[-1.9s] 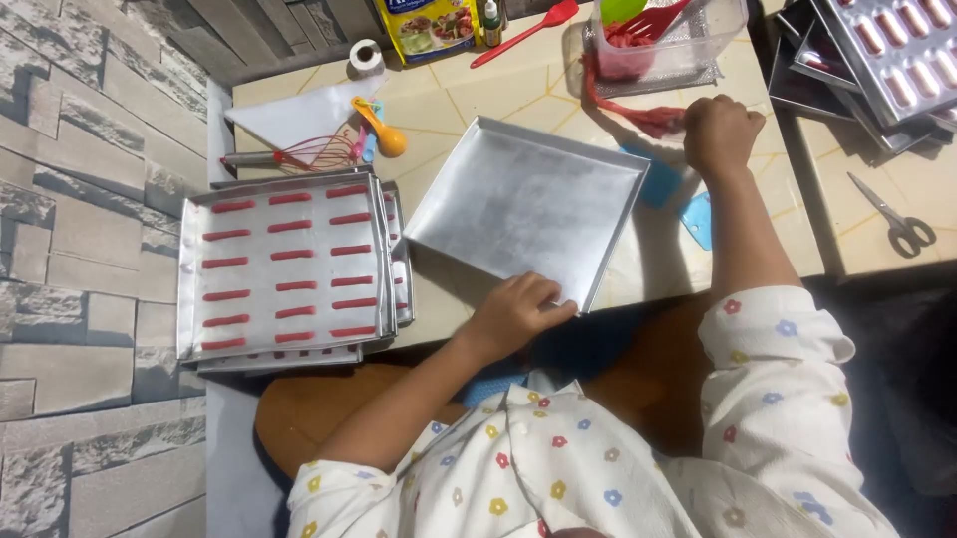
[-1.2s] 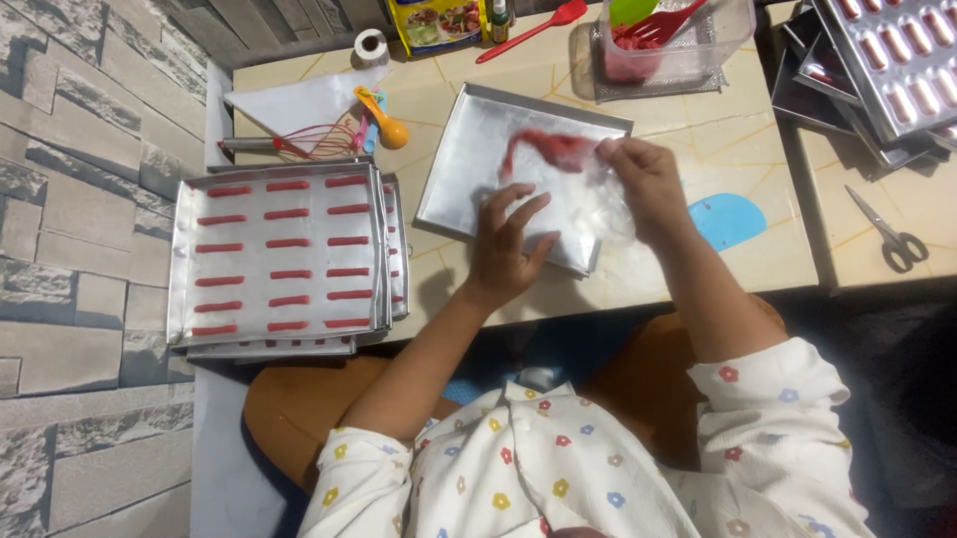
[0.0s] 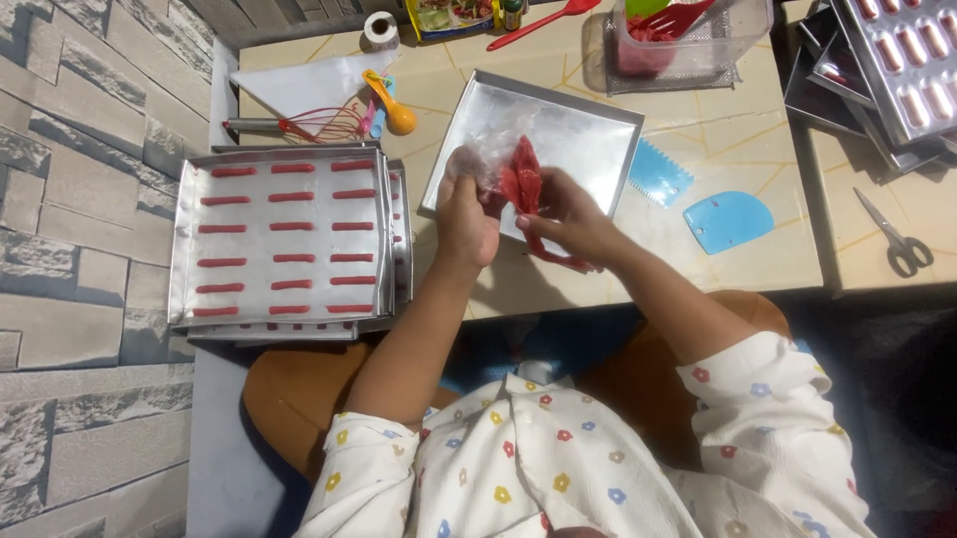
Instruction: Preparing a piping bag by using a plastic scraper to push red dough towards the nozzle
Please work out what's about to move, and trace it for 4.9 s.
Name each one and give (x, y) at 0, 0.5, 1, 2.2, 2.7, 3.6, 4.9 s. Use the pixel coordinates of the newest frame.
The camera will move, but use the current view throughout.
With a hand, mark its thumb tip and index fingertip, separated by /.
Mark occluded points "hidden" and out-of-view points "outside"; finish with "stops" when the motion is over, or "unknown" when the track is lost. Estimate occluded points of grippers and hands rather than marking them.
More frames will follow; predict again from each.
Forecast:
clear piping bag with red dough: (519, 179) (542, 204) (542, 192) (516, 194) (532, 200) stops
left hand: (475, 155)/(480, 146) (490, 181)/(504, 192) (453, 180)/(458, 185) (482, 196)/(491, 195) (510, 197)/(442, 168) (498, 196)/(503, 186) (494, 195)/(496, 199)
right hand: (521, 229)/(521, 182) (523, 218)/(520, 205) (549, 207)/(550, 176) (535, 225)/(527, 180) (569, 168)/(548, 176) (582, 162)/(549, 181) (587, 155)/(564, 158)

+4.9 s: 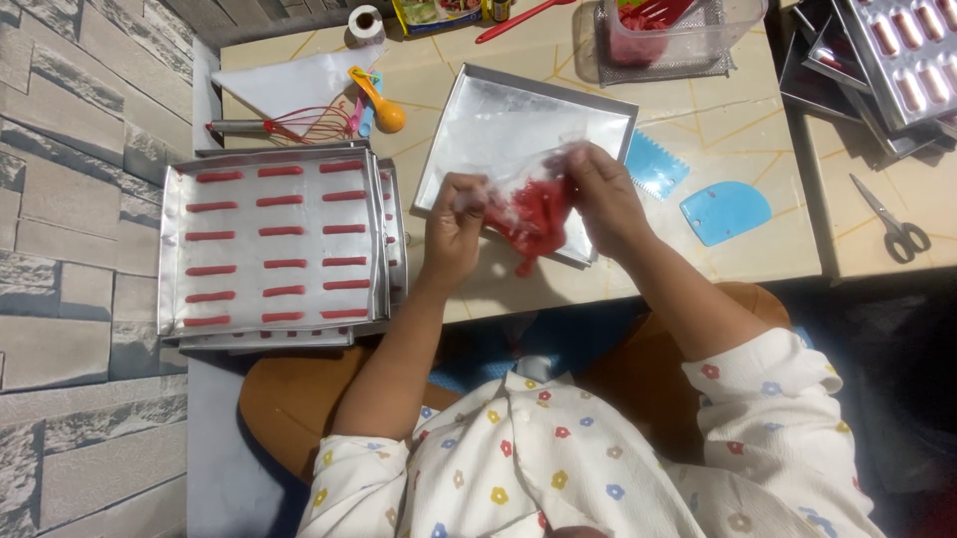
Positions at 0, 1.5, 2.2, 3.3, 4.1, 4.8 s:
clear piping bag with red dough: (528, 203) (490, 198) (535, 81) (515, 183) (509, 205) (509, 209)
rounded blue plastic scraper: (725, 212) (725, 212) (725, 212) (716, 218) (709, 192) (628, 130)
left hand: (485, 198)/(487, 201) (433, 173)/(445, 186) (458, 117)/(493, 100) (505, 272)/(510, 234) (508, 310)/(519, 263) (507, 285)/(520, 269)
right hand: (579, 152)/(556, 156) (553, 212)/(566, 187) (593, 128)/(598, 132) (699, 210)/(712, 159) (703, 214)/(714, 166) (634, 134)/(642, 135)

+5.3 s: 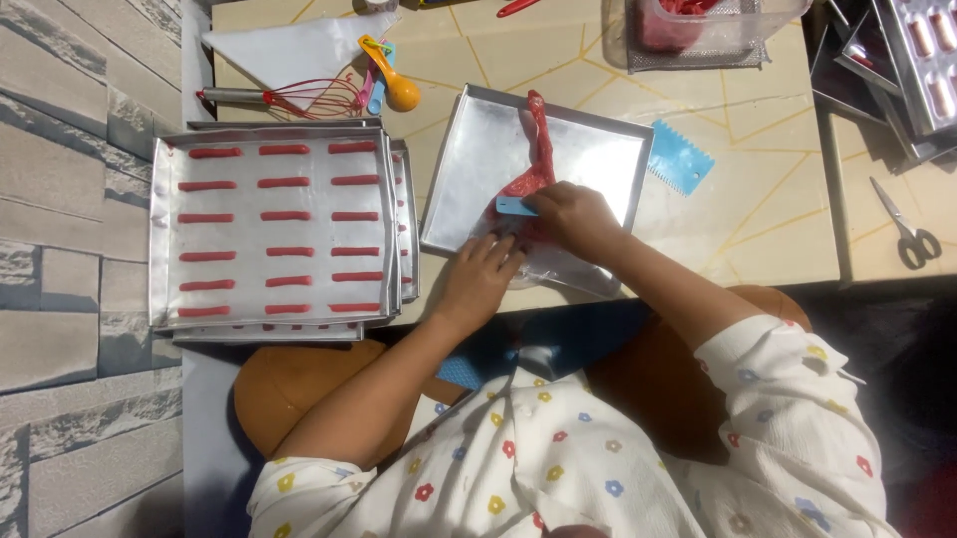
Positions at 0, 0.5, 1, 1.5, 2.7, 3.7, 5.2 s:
rounded blue plastic scraper: (519, 206) (510, 215) (511, 202) (519, 170) (516, 167) (535, 157) (482, 228)
left hand: (513, 267)/(521, 257) (521, 273)/(524, 271) (525, 275)/(527, 273) (526, 276)/(525, 275) (530, 284)/(532, 278) (496, 241)/(496, 232) (501, 276)/(496, 283)
right hand: (530, 217)/(524, 204) (521, 227)/(521, 210) (529, 206)/(524, 196) (544, 174)/(540, 169) (542, 174)/(540, 169) (546, 172)/(546, 156) (500, 237)/(495, 224)

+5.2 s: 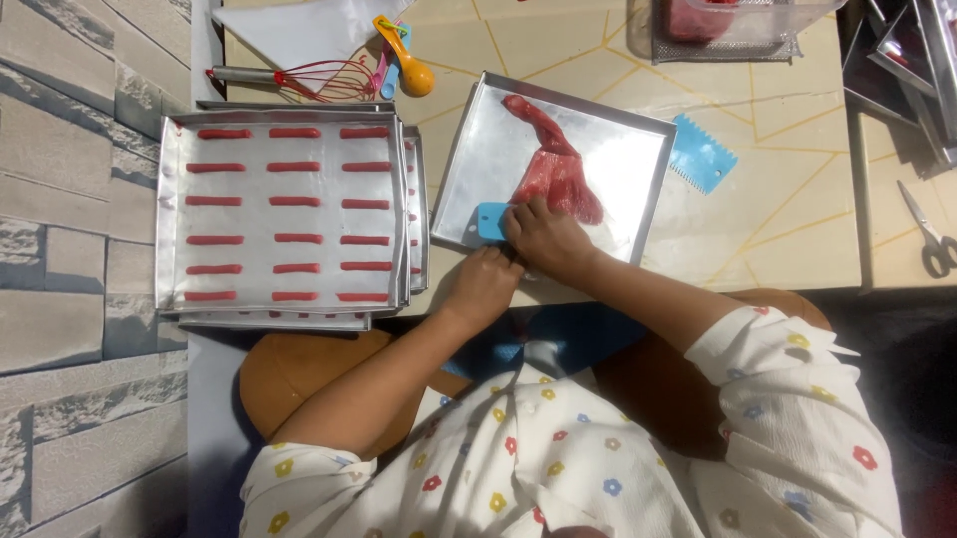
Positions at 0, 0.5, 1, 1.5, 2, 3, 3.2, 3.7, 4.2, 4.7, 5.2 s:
clear piping bag with red dough: (555, 179) (555, 162) (556, 174) (560, 157) (561, 162) (542, 172) (541, 170) (537, 160) (537, 165) (531, 161) (526, 153)
rounded blue plastic scraper: (496, 221) (508, 179) (503, 215) (535, 175) (508, 181) (521, 210) (519, 207) (522, 178) (516, 220) (520, 196) (520, 172)
left hand: (514, 271)/(508, 277) (523, 262)/(525, 256) (517, 268)/(514, 274) (530, 268)/(531, 258) (530, 265)/(528, 260) (538, 274)/(530, 269) (533, 266)/(531, 270) (534, 267)/(537, 261) (535, 282)/(519, 274) (544, 279)/(527, 263) (546, 278)/(538, 252)
right hand: (515, 231)/(510, 217) (532, 187)/(527, 178) (525, 226)/(520, 220) (544, 185)/(543, 180) (531, 192)/(529, 190) (542, 212)/(541, 210) (539, 209)/(536, 204) (545, 181)/(542, 176) (541, 223)/(539, 220) (543, 198)/(543, 197) (542, 177)/(543, 176)

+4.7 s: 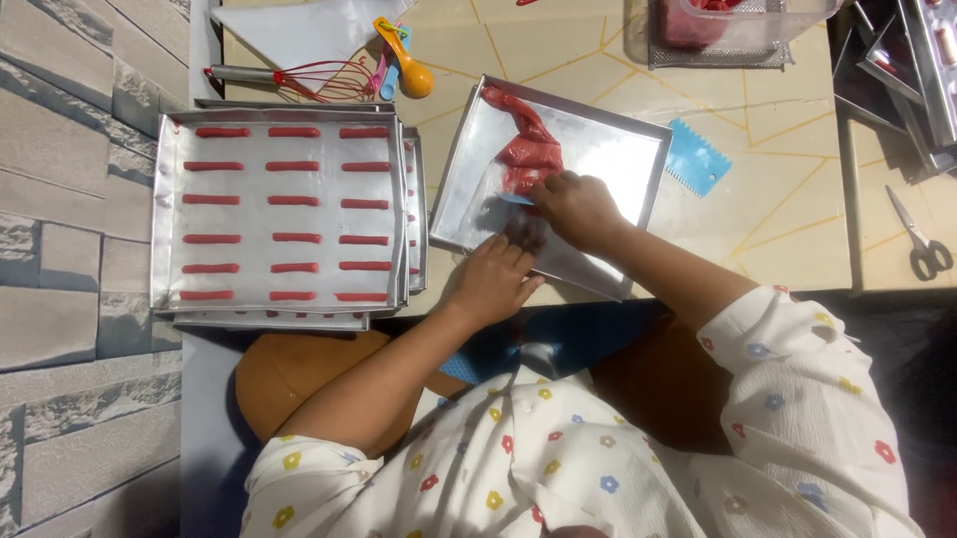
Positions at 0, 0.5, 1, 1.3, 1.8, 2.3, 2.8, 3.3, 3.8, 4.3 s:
clear piping bag with red dough: (529, 164) (525, 157) (531, 177) (534, 169) (529, 173) (527, 161) (530, 169) (526, 157) (531, 191) (522, 177)
rounded blue plastic scraper: (519, 199) (519, 175) (566, 169) (515, 210) (482, 213) (491, 180) (484, 226) (477, 172) (529, 160) (551, 178)
left hand: (542, 281)/(525, 266) (544, 280)/(537, 254) (505, 229)/(474, 190) (494, 236)/(483, 222) (486, 248)/(483, 253) (485, 236)/(483, 241) (477, 245)/(475, 249) (483, 241)/(479, 245) (461, 217)/(453, 185) (522, 246)/(489, 217)
right hand: (541, 201)/(542, 200) (540, 180)/(541, 179) (584, 184)/(586, 186) (527, 212)/(526, 206) (508, 220)/(508, 223) (522, 187)/(519, 188) (506, 223)/(509, 228) (511, 182)/(510, 183) (540, 178)/(546, 172) (562, 200)/(566, 192)

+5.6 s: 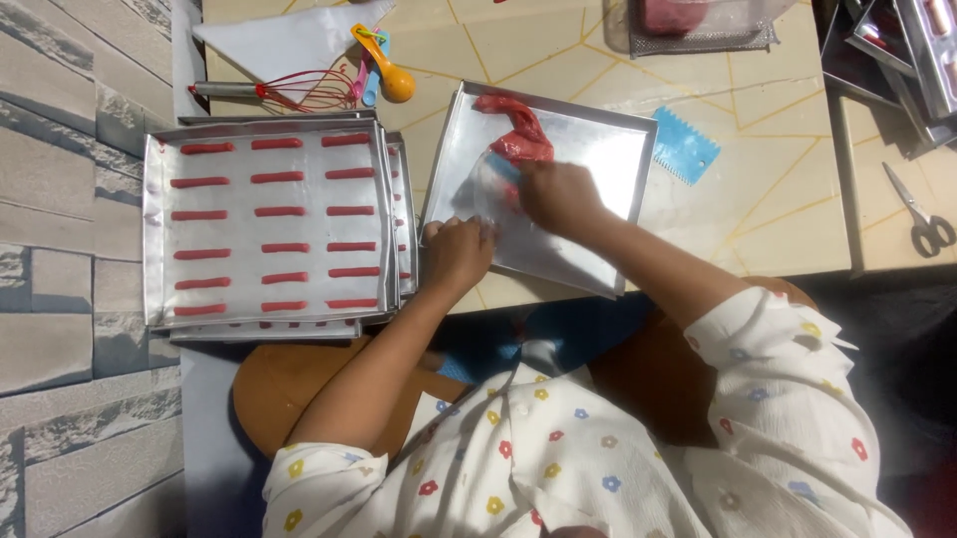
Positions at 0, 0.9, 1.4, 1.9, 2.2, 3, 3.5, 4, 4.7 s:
clear piping bag with red dough: (517, 155) (523, 157) (528, 157) (527, 163) (525, 151) (510, 155) (504, 167) stops
rounded blue plastic scraper: (505, 169) (494, 180) (497, 169) (485, 200) (514, 169) (509, 177) (484, 207) (517, 161) (513, 160)
left hand: (487, 230)/(482, 239) (488, 232)/(487, 244) (493, 253)/(492, 260) (486, 240)/(487, 253) (483, 240)/(484, 251) (493, 214)/(478, 229) (487, 243)/(485, 247) (482, 242)/(481, 248) (479, 253)/(485, 246)
right hand: (532, 187)/(532, 184) (516, 202)/(521, 200) (518, 181)/(515, 177) (504, 202)/(505, 206) (522, 178)/(526, 174) (514, 206)/(526, 198) (511, 214)/(507, 211) (529, 188)/(541, 173) (526, 185)/(535, 174)

